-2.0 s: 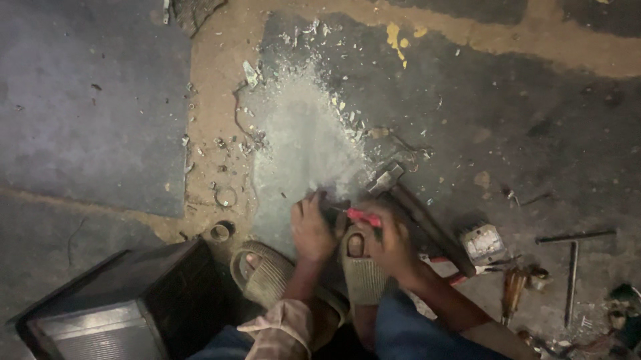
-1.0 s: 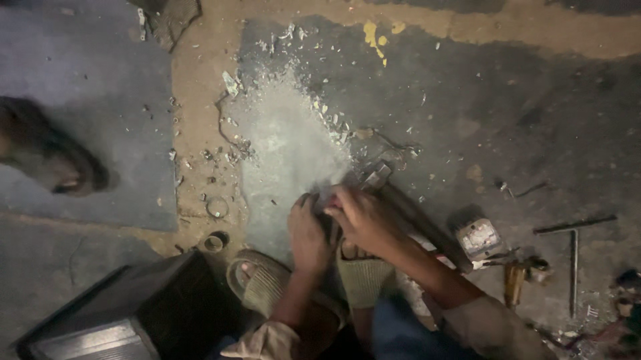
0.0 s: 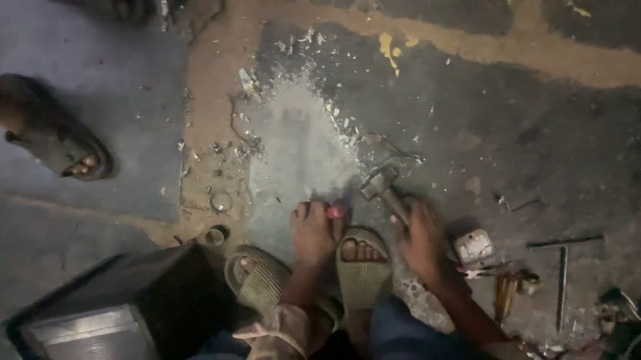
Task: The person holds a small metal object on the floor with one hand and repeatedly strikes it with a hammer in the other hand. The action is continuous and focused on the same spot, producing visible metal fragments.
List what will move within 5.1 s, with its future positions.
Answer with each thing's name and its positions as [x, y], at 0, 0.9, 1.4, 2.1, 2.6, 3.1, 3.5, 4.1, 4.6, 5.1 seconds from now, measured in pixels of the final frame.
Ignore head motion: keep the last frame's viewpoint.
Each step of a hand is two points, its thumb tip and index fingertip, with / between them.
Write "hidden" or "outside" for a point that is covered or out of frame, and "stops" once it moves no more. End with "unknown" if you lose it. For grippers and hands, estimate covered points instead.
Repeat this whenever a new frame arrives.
hammer with dark handle: [394, 201] [381, 233] [381, 213] [399, 217] [399, 217] [399, 217] [402, 212] [406, 205] [381, 218] [439, 220]
red-handled screwdriver: [335, 212] [336, 205] [332, 212] [338, 196] [340, 204] [331, 205] [324, 215] [334, 213] stops
left hand: [337, 218]/[323, 210] [342, 214]/[327, 206] [339, 212]/[323, 207] [338, 217]/[313, 196] [335, 219]/[305, 197] [331, 222]/[307, 199] [330, 227]/[313, 216] [340, 212]/[323, 208] [340, 213]/[319, 198] [339, 210]/[319, 205]
right hand: [394, 221]/[412, 197] [385, 253]/[398, 240] [390, 243]/[406, 236] [336, 188]/[347, 166] [340, 207]/[346, 189] [329, 215]/[330, 199] [344, 221]/[343, 193] [406, 219]/[408, 224] [384, 237]/[394, 219] [423, 243]/[424, 249]

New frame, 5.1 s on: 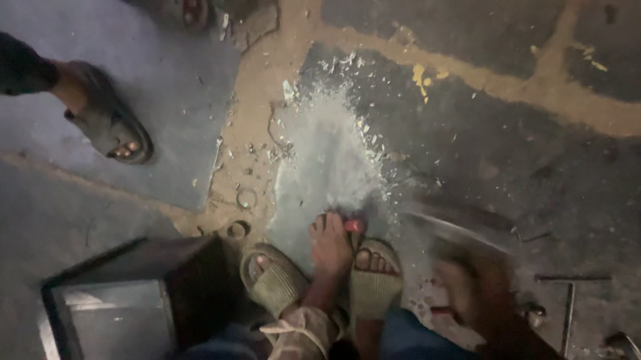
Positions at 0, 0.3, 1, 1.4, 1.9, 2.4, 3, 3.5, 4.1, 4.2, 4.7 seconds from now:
hammer with dark handle: [463, 240] [402, 230] [529, 257] [423, 244] [439, 249] stops
red-handled screwdriver: [352, 226] [347, 223] [352, 224] [351, 224] [354, 211] [353, 203] [352, 201] [363, 218] [357, 221] stops
small dark metal part: hidden hidden hidden hidden [342, 221] [334, 222] [330, 222] [334, 227] [330, 235] [329, 235] [325, 232]
left hand: [362, 222]/[342, 216] [356, 217]/[339, 209] [361, 224]/[343, 213] [358, 225]/[342, 216] [354, 226]/[334, 204] [351, 225]/[323, 210] [348, 228]/[318, 212] [352, 234]/[321, 216] [354, 239]/[315, 223] [353, 241]/[315, 222] [352, 249]/[310, 216]
right hand: [442, 263]/[441, 270] [403, 249]/[412, 250] [440, 298]/[455, 284] [417, 254]/[431, 253] [350, 218]/[356, 196] [352, 188]/[359, 175] [350, 183]/[360, 170] [368, 219]/[376, 202] [360, 227]/[368, 206] stops

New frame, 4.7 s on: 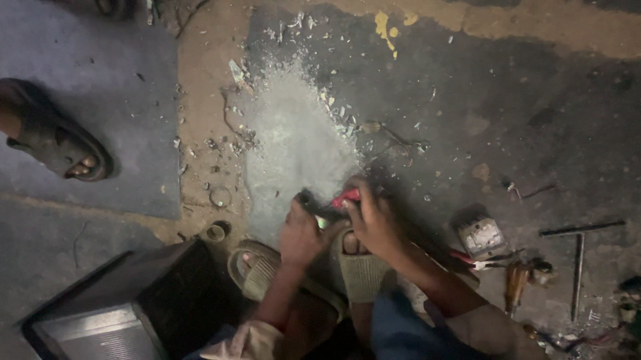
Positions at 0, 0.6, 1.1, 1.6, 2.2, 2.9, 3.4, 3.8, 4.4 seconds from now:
hammer with dark handle: [419, 238] [419, 238] [419, 238] [419, 238] [419, 238] [390, 202] [386, 213] [383, 215] [403, 197]
red-handled screwdriver: [343, 199] [341, 201] [337, 196] [336, 198] [327, 207] [344, 206] [345, 203] stops
small dark metal part: [317, 212] [317, 217] [319, 216] [321, 208] [327, 221] [325, 192] [322, 194] hidden hidden
left hand: [346, 226]/[299, 198] [342, 228]/[302, 197] [341, 227]/[302, 199] [343, 223]/[306, 194] [333, 215]/[322, 200] [347, 208]/[330, 193] [343, 208]/[332, 188] [348, 203]/[334, 198] [348, 198]/[331, 195]
right hand: [345, 203]/[350, 181] [343, 206]/[347, 184] [336, 203]/[338, 181] [338, 205]/[337, 182] [328, 214]/[319, 193] [401, 219]/[411, 202] [395, 225]/[407, 229] [401, 235]/[411, 234] [411, 214]/[420, 214]

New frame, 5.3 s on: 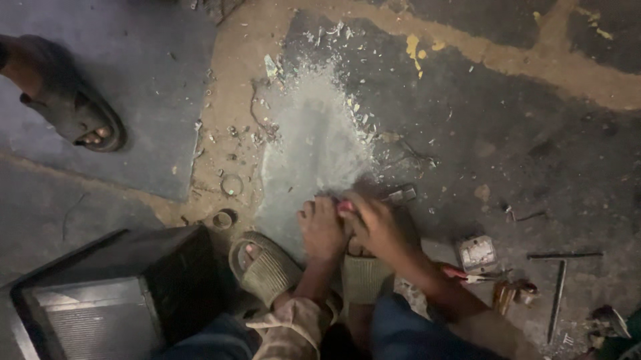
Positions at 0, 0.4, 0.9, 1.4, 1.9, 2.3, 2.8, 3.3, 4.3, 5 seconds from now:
hammer with dark handle: [405, 213] [405, 213] [405, 213] [405, 213] [405, 213] [405, 213] [405, 213] [409, 208] [424, 200] [383, 225]
red-handled screwdriver: [345, 207] [349, 191] [351, 211] [342, 207] [341, 201] [332, 207] [338, 211] [345, 207] [350, 209] [342, 208]
small dark metal part: [329, 197] [333, 208] [324, 210] [324, 210] [322, 210] [320, 208] [326, 204] [329, 199] [331, 198] [326, 200]
left hand: [347, 214]/[330, 201] [354, 211]/[321, 194] [343, 221]/[311, 198] [339, 220]/[313, 198] [344, 223]/[325, 204] [332, 217]/[317, 197] [339, 219]/[324, 205] [350, 221]/[334, 203] [352, 208]/[336, 199] [344, 211]/[333, 206]
right hand: [344, 216]/[345, 194] [356, 183]/[363, 170] [354, 215]/[360, 196] [341, 213]/[340, 197] [341, 209]/[341, 192] [336, 216]/[334, 194] [366, 216]/[384, 185] [426, 223]/[428, 235] [424, 229]/[433, 229] [391, 246]/[404, 252]

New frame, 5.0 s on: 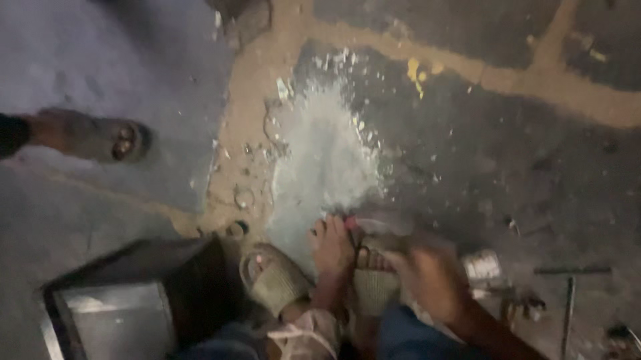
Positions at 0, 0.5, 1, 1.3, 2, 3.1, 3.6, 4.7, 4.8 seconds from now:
hammer with dark handle: [389, 238] [431, 232] [431, 232] [431, 232] [431, 232] [431, 232] [420, 240] [396, 247] [402, 248]
red-handled screwdriver: [350, 222] [347, 227] [359, 208] [362, 212] [354, 220] [339, 236] [348, 230] [356, 227] [362, 230]
small dark metal part: [335, 214] [331, 216] [333, 224] [330, 225] [329, 236] [331, 219] [332, 215] [339, 213] [341, 216]
left hand: [352, 226]/[342, 220] [346, 232]/[335, 225] [349, 233]/[321, 216] [348, 231]/[319, 217] [348, 242]/[313, 221] [344, 241]/[328, 227] [343, 239]/[335, 219] [354, 232]/[339, 213] [356, 234]/[340, 215]
right hand: [398, 260]/[412, 266] [358, 245]/[380, 205] [359, 205]/[373, 179] [363, 212]/[370, 193] [354, 225]/[359, 205] [386, 245]/[410, 225] [406, 263]/[421, 246] [393, 268]/[409, 246] [395, 266]/[416, 244]

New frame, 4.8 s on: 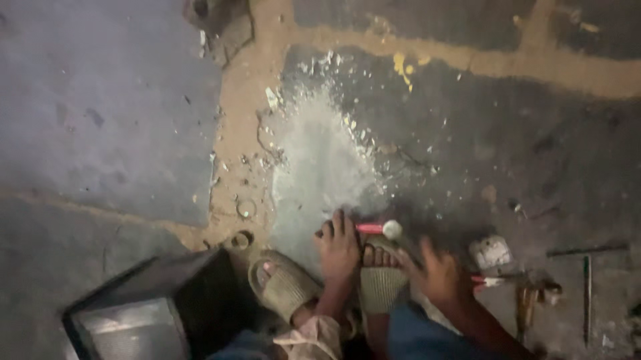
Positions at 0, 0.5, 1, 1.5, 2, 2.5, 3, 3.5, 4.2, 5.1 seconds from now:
hammer with dark handle: [405, 244] [398, 206] [398, 206] [398, 206] [398, 206] [398, 206] [407, 221] [394, 232] [431, 263] [416, 221]
red-handled screwdriver: [367, 229] [356, 227] [384, 221] [358, 229] [351, 225] [340, 231] [349, 229] [347, 222] [350, 223] [363, 204]
small dark metal part: [345, 217] [337, 225] [333, 243] [334, 235] [335, 223] [331, 215] [335, 210] [335, 205] [337, 207] [347, 218]
left hand: [362, 234]/[344, 216] [355, 237]/[328, 212] [351, 243]/[323, 228] [353, 242]/[316, 218] [351, 240]/[325, 206] [345, 238]/[335, 223] [357, 232]/[344, 216] [357, 223]/[343, 205] [357, 223]/[346, 204] [363, 239]/[342, 205]
right hand: [403, 262]/[423, 238] [362, 231]/[365, 217] [387, 233]/[397, 218] [359, 239]/[366, 220] [344, 233]/[357, 221] [370, 225]/[383, 203] [398, 228]/[400, 223] [402, 255]/[416, 231] [399, 266]/[406, 228] [363, 194]/[371, 178]

